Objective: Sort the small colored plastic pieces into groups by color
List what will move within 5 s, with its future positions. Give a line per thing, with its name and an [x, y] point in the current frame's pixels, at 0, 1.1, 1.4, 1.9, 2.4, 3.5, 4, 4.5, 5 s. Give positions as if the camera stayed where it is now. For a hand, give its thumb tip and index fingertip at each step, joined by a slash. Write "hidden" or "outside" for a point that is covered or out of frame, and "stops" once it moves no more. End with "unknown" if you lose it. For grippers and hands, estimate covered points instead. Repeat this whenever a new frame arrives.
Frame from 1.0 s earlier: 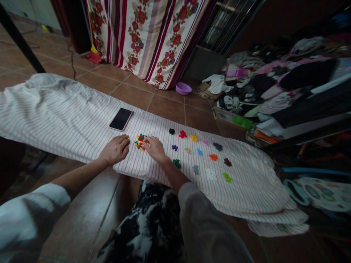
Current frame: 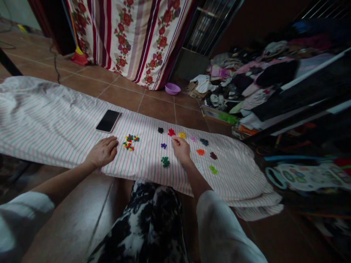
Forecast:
small beige plastic piece: [172, 139] [175, 146] hidden hidden hidden hidden hidden hidden hidden
small red plastic piece: hidden hidden hidden hidden hidden [135, 136] [141, 137] [168, 133] [169, 132]
right hand: [174, 141]/[171, 140] [180, 148]/[174, 143] [179, 145]/[172, 141] [143, 142]/[138, 141] [138, 138]/[136, 138] [136, 137]/[134, 137] [143, 140]/[140, 139] [169, 135]/[166, 134] [170, 133]/[168, 132]

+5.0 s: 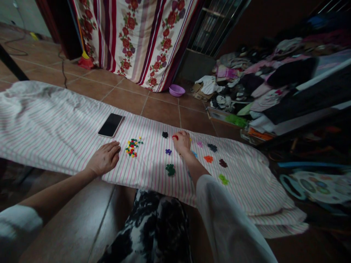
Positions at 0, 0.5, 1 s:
right hand: [175, 137]/[172, 137] [176, 138]/[172, 138] [159, 146]/[155, 143]

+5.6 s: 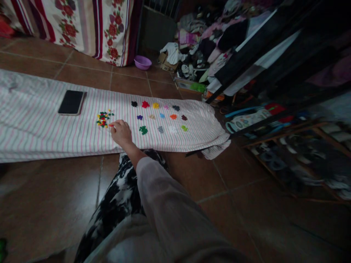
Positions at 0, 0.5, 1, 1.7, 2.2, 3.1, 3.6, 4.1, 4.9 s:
small red plastic piece: [111, 126] [112, 126] [112, 126] [113, 126] [116, 126] [137, 107] [151, 105] [151, 106] [149, 103]
right hand: [114, 127]/[111, 126] [115, 128]/[112, 126] [116, 128]/[112, 127] [114, 127]/[112, 127] [117, 126]/[113, 125] [139, 108]/[136, 107] [153, 105]/[151, 105] [153, 106]/[150, 105] [150, 103]/[147, 103]

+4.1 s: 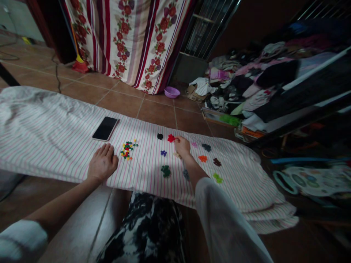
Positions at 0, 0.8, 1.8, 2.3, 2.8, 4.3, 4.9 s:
small red plastic piece: hidden hidden hidden [129, 149] [134, 148] [176, 141] hidden
right hand: [177, 141]/[174, 138] [175, 139]/[172, 137] [130, 149]/[126, 150] [131, 150]/[128, 150] [138, 151]/[133, 149] [178, 144]/[174, 142] [165, 143]/[160, 142]

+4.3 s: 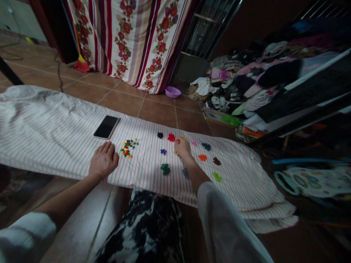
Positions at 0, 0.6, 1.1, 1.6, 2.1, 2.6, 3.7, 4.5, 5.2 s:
small orange plastic piece: hidden hidden hidden hidden hidden [128, 147] [149, 149] [207, 159] [206, 158]
right hand: [178, 143]/[174, 141] [165, 142]/[160, 141] [136, 147]/[126, 141] [144, 154]/[133, 148] [131, 144]/[129, 145] [129, 145]/[129, 146] [150, 150]/[150, 150] [209, 160]/[207, 159] [207, 158]/[204, 157]

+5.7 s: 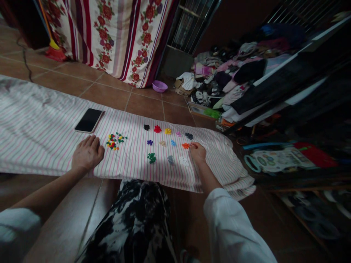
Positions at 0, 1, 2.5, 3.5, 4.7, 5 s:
small red plastic piece: hidden [117, 141] [133, 139] [162, 131] [158, 129] hidden
right hand: [192, 146]/[190, 144] [120, 144]/[115, 143] [134, 142]/[131, 141] [163, 132]/[161, 130] [160, 132]/[156, 129] [142, 131]/[138, 130]

